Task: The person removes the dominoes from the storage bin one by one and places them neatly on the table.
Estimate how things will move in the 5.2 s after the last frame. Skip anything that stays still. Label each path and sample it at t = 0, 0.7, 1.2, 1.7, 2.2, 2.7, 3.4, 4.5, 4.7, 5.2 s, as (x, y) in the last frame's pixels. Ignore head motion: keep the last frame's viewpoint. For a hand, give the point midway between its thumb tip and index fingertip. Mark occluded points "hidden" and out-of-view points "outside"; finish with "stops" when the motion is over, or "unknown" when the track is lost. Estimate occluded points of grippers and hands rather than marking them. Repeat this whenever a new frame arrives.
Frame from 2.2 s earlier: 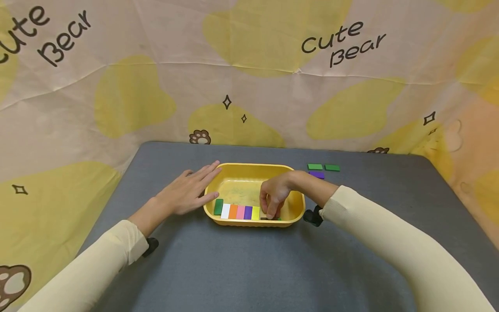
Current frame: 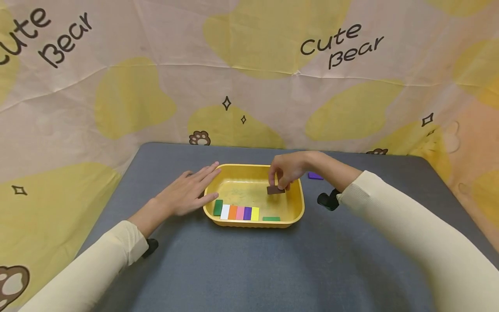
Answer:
brown domino: (275, 190) (296, 167) (316, 165) (331, 168) (334, 173) (334, 176) stops
right hand: (274, 189) (293, 164) (314, 158) (331, 165) (336, 171) (336, 175) (333, 173) (312, 155) (299, 157) (273, 172)

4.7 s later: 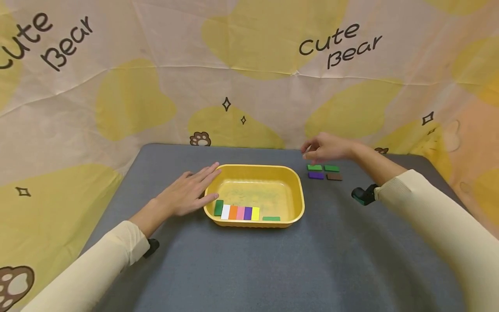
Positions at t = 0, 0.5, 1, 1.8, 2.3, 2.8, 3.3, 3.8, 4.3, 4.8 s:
light green domino: (271, 218) (271, 218) (271, 218) (271, 218) (272, 219) (274, 219) (275, 218) (274, 213) (277, 201) (287, 190)
right hand: (299, 157) (273, 172) (269, 202) (264, 215) (265, 218) (269, 221) (271, 218) (270, 211) (273, 199) (284, 188)

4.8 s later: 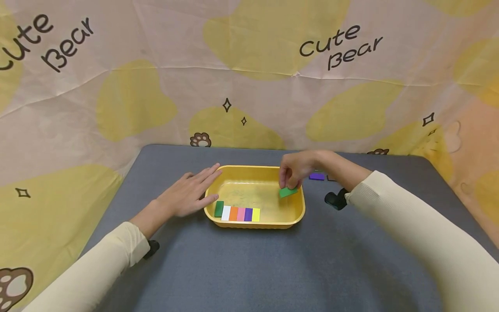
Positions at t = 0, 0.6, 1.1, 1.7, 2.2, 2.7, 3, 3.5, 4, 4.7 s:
light green domino: (288, 192) (310, 177) (316, 177) (319, 183) stops
right hand: (285, 189) (304, 175) (312, 175) (316, 181) (317, 183) (317, 182) (317, 182) (316, 182) (318, 186) (314, 173)

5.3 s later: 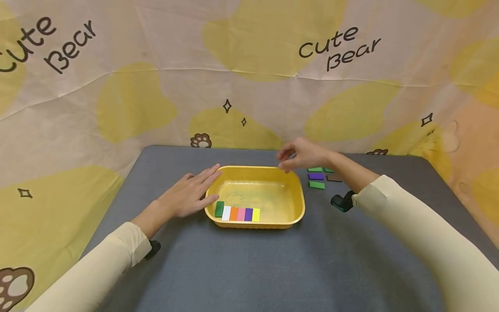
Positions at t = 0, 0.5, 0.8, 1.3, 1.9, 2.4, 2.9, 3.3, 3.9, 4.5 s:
yellow domino: (257, 215) (257, 215) (257, 215) (257, 215) (257, 215) (254, 215) (255, 215) (256, 215) (270, 194) (296, 173)
right hand: (276, 166) (258, 184) (252, 194) (249, 202) (245, 205) (247, 208) (251, 211) (253, 211) (267, 189) (295, 171)

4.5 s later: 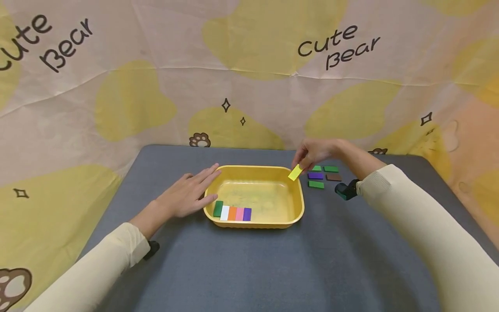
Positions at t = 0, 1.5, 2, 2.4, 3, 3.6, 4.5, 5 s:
yellow domino: (296, 172) (335, 181) (335, 183) stops
right hand: (294, 171) (337, 177) (338, 182) (338, 184) (339, 184) (318, 167) (260, 186) (250, 202)

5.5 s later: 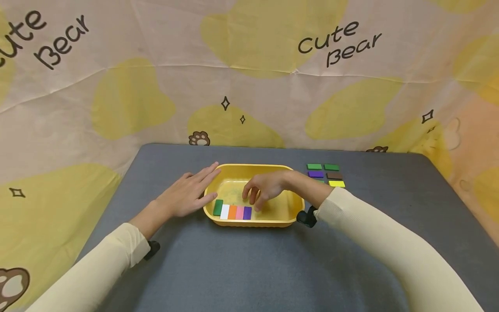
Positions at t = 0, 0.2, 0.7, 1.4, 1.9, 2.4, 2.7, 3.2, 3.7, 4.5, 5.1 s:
purple domino: (247, 212) (247, 212) (246, 215) (248, 214) (256, 210) (276, 190) (290, 183) (307, 178) (317, 183) (318, 193) (319, 194)
right hand: (246, 206) (244, 209) (240, 211) (245, 213) (256, 206) (277, 187) (291, 180) (309, 175) (319, 182) (322, 193) (322, 194)

